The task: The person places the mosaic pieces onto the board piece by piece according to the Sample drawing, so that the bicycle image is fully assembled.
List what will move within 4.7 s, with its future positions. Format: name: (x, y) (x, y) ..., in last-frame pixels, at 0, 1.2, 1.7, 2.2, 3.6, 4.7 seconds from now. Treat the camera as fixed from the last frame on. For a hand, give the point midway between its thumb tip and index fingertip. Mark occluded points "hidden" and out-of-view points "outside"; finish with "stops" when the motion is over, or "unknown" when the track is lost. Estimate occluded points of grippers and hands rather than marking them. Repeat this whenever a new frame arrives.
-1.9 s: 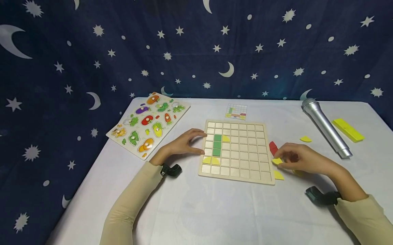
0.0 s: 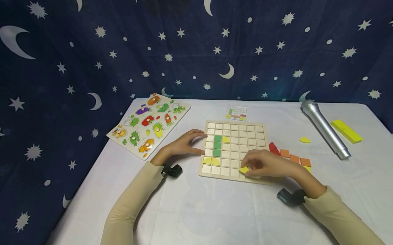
yellow quarter-circle mosaic piece: (244, 170) (219, 175) (211, 170) (208, 170) stops
right hand: (245, 174) (220, 179) (212, 173) (213, 172) (209, 171) (226, 167)

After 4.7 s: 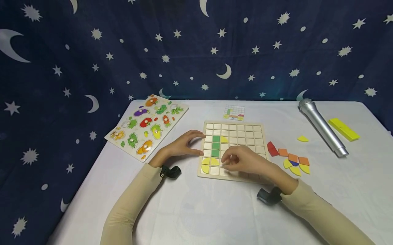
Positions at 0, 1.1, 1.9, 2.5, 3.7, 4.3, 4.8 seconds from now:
right hand: (225, 167) (260, 169) (278, 176) (279, 177) (281, 180) (282, 182) (273, 181)

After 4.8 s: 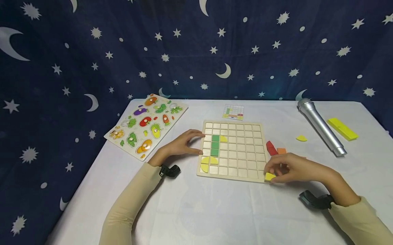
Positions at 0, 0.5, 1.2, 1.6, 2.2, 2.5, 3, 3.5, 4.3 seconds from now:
yellow quarter-circle mosaic piece: (270, 177) (257, 174) (238, 171) (228, 170) (216, 170) (213, 168) stops
right hand: (272, 180) (259, 178) (239, 174) (228, 174) (216, 174) (213, 171) (214, 170) (214, 171) (225, 168)

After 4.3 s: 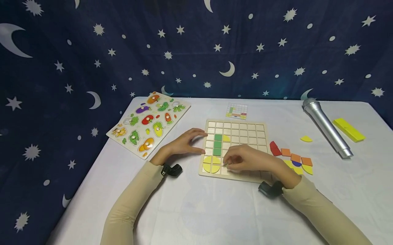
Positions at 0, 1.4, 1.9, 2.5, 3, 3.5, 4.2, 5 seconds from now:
orange square mosaic piece: (286, 152) hidden hidden (286, 152) (286, 152) (287, 151) (278, 151) (261, 152)
right hand: (227, 168) (275, 158) (285, 155) (286, 154) (286, 154) (288, 153) (278, 154) (260, 155)

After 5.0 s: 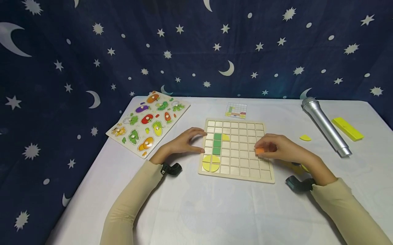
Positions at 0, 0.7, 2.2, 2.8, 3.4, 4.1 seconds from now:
orange square mosaic piece: (260, 151) (243, 157) (228, 161) stops
right hand: (259, 154) (242, 160) (227, 164) (225, 162) (233, 162) (254, 162)

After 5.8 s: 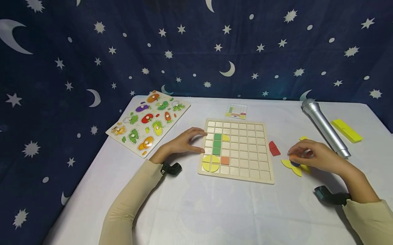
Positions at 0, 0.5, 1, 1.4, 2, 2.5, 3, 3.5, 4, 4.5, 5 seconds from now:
orange square mosaic piece: (294, 157) (293, 155) (292, 155) (288, 156) (277, 156) (264, 157) (251, 161) (241, 164) (236, 163) stops
right hand: (293, 158) (293, 156) (292, 157) (288, 158) (277, 160) (264, 161) (250, 164) (240, 168) stops

